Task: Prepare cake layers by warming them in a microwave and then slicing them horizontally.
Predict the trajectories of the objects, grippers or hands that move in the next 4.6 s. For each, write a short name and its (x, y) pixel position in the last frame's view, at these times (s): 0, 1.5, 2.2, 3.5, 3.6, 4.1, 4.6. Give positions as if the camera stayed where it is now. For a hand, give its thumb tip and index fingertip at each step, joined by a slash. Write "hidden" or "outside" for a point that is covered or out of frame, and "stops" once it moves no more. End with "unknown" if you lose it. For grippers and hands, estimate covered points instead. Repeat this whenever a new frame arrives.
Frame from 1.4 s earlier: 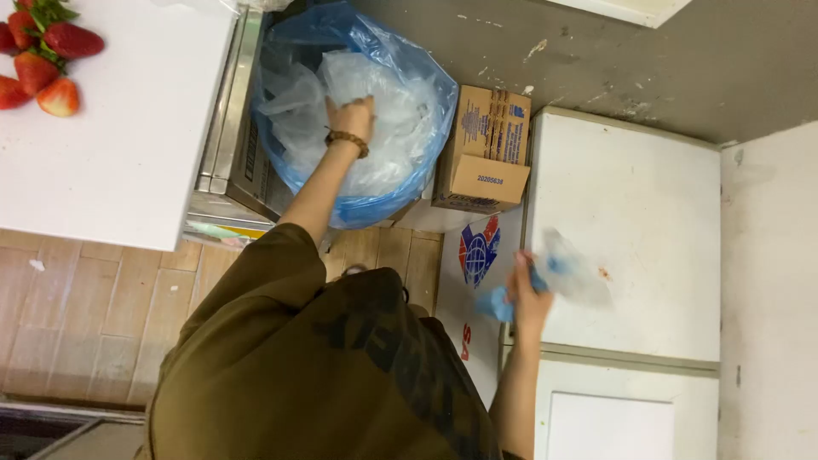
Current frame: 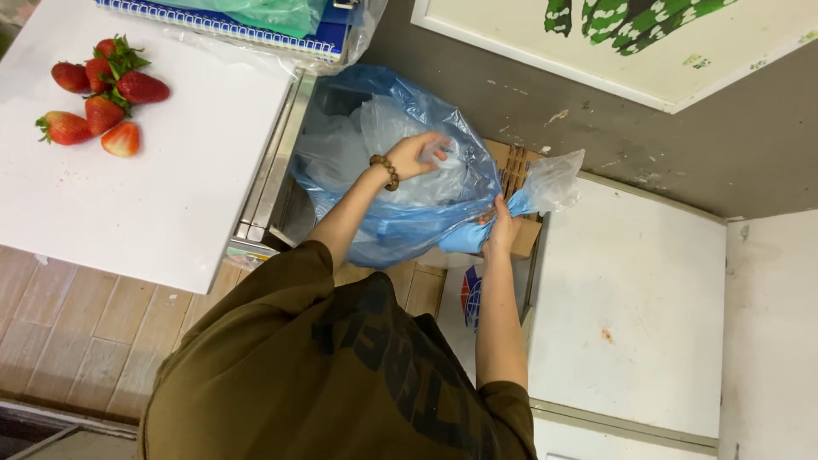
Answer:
used piping bag with blue frosting: (509, 210) (504, 224) (441, 252) (556, 252) (567, 253) (637, 295) (618, 292)
fresh clear piping bag: hidden hidden (434, 151) (500, 174) (509, 179) (508, 242) (524, 219)
left hand: (437, 171)/(449, 146) (422, 146)/(423, 135) (441, 128)/(438, 124) (462, 152)/(451, 169) (469, 159)/(460, 175) (496, 211)/(509, 207) (507, 176)/(517, 170)
right hand: (500, 195)/(500, 202) (493, 207)/(499, 212) (415, 233)/(435, 222) (532, 231)/(562, 208) (553, 231)/(581, 208) (664, 274)/(645, 269) (641, 273)/(624, 272)

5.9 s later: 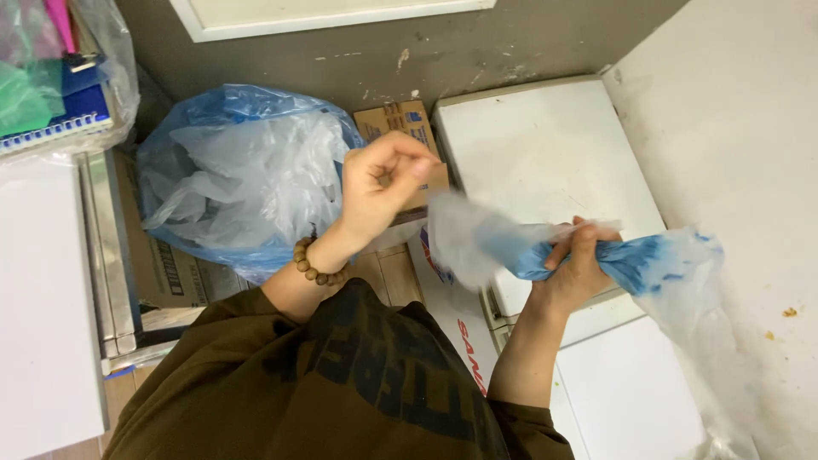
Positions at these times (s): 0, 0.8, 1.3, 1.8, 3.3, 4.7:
used piping bag with blue frosting: (611, 258) (593, 309) (621, 456) outside outside outside
fresh clear piping bag: (479, 238) (481, 326) (550, 335) outside outside outside
left hand: (426, 164)/(428, 163) (527, 258)/(531, 229) (517, 320)/(512, 311) (549, 440)/(542, 427) outside outside
right hand: (592, 227)/(588, 235) (551, 283)/(560, 292) (628, 417)/(629, 430) outside outside outside

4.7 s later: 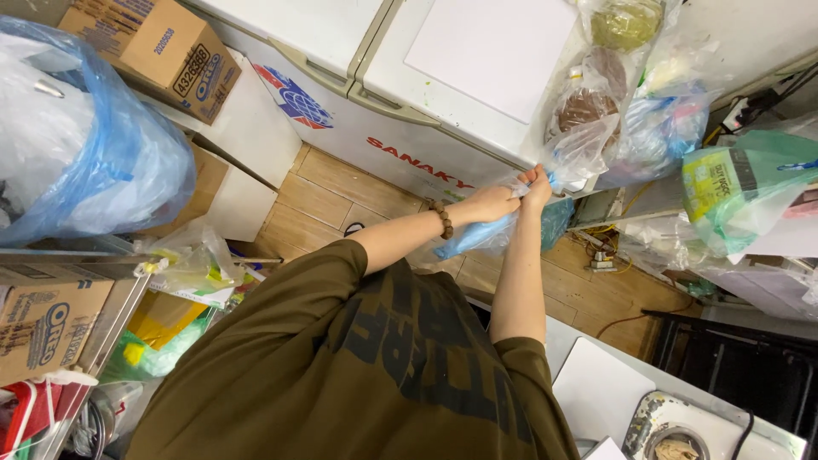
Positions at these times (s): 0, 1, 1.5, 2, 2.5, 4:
used piping bag with blue frosting: (543, 183) (589, 177) (600, 178) (630, 193) (616, 217) (714, 148)
fresh clear piping bag: (483, 233) (502, 238) (503, 233) (512, 235) (500, 243) (467, 104)
left hand: (518, 202)/(509, 204) (549, 198)/(532, 212) (550, 199)/(535, 207) (530, 215)/(548, 210) (538, 233)/(529, 234) (439, 84)/(455, 99)
right hand: (540, 163)/(534, 170) (581, 160)/(574, 178) (592, 159)/(583, 170) (636, 174)/(609, 187) (611, 200)/(580, 217) (717, 135)/(703, 136)

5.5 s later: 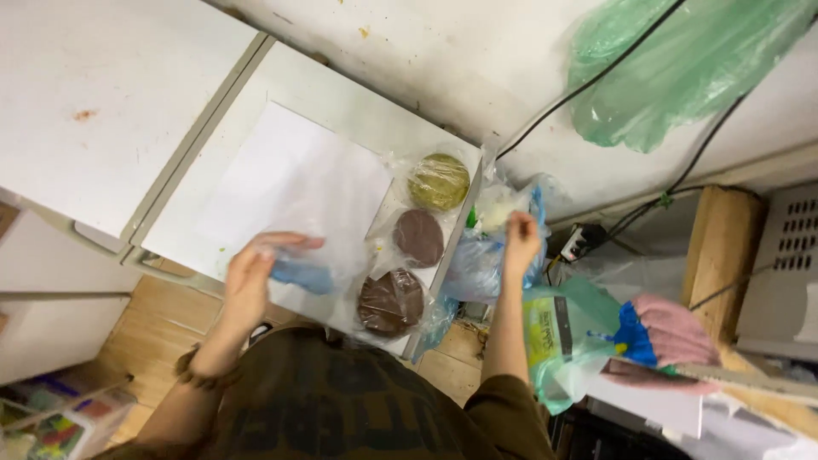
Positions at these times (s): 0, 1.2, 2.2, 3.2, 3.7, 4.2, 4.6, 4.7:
fresh clear piping bag: (309, 262) (349, 299) (327, 383) outside outside outside outside outside
left hand: (270, 246)/(301, 239) (311, 332)/(324, 340) (323, 355)/(311, 346) outside outside outside outside outside
right hand: (513, 216)/(513, 217) (332, 330)/(365, 314) (305, 402)/(339, 401) outside outside outside outside outside

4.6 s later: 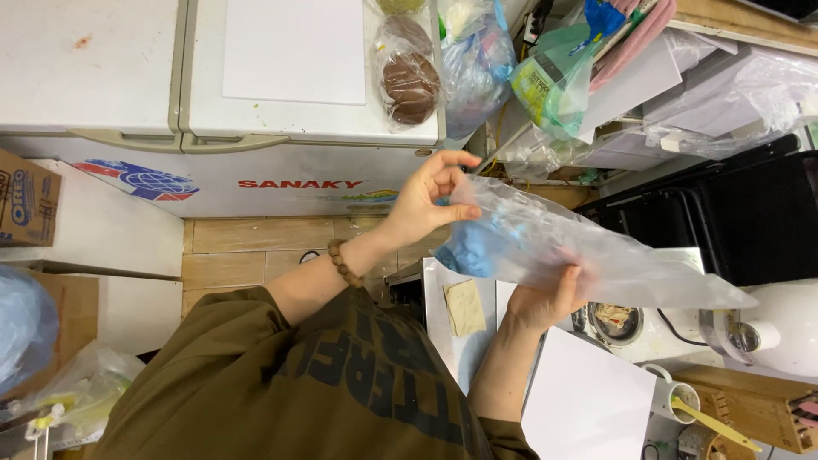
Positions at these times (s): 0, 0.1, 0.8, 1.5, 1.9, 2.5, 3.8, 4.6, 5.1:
fresh clear piping bag: (552, 243) (550, 241) (504, 241) (491, 251) (478, 248) (559, 247) (556, 269) (552, 275) (574, 293)
left hand: (474, 208)/(469, 168) (478, 214)/(484, 160) (500, 244)/(514, 210) (500, 264)/(493, 252) (520, 271)/(498, 263) (495, 237)/(492, 213) (504, 226)/(501, 218) (490, 257)/(493, 215) (488, 236)/(484, 236)
right hand: (576, 270)/(581, 260) (575, 269)/(576, 255) (492, 233)/(486, 216) (477, 231)/(474, 221) (468, 213)/(480, 236) (644, 247)/(592, 252) (628, 267)/(588, 280) (619, 264)/(586, 282) (668, 301)/(616, 310)

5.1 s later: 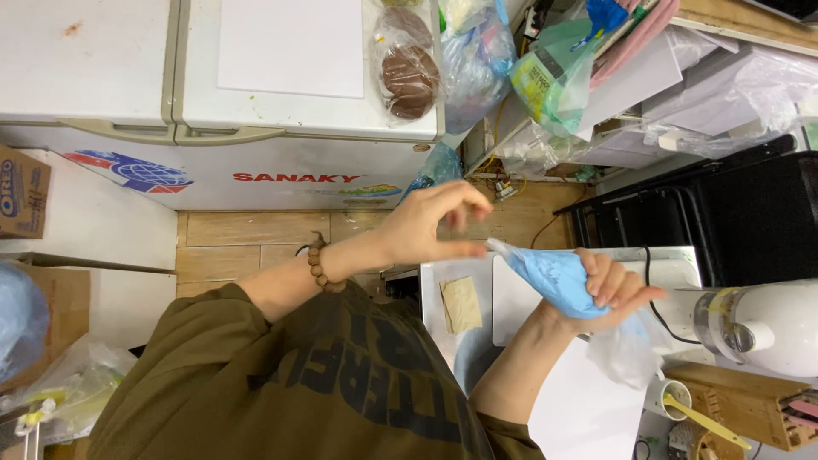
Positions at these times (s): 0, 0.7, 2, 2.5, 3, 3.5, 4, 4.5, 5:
fresh clear piping bag: (571, 289) (519, 261) (498, 257) (510, 279) (513, 268) (529, 291) (520, 251) (531, 248) (448, 228)
left hand: (487, 233)/(483, 233) (497, 306)/(493, 260) (470, 282)/(473, 269) (494, 297)/(511, 253) (490, 306)/(519, 252) (455, 327)/(450, 302) (467, 295)/(451, 270) (493, 262)/(510, 186) (492, 266)/(479, 256)
right hand: (665, 297)/(613, 306) (563, 247)/(541, 206) (535, 255)/(532, 191) (500, 288)/(556, 245) (537, 272)/(555, 231) (617, 304)/(633, 250) (561, 227)/(531, 191) (547, 229)/(514, 245) (441, 215)/(435, 191)

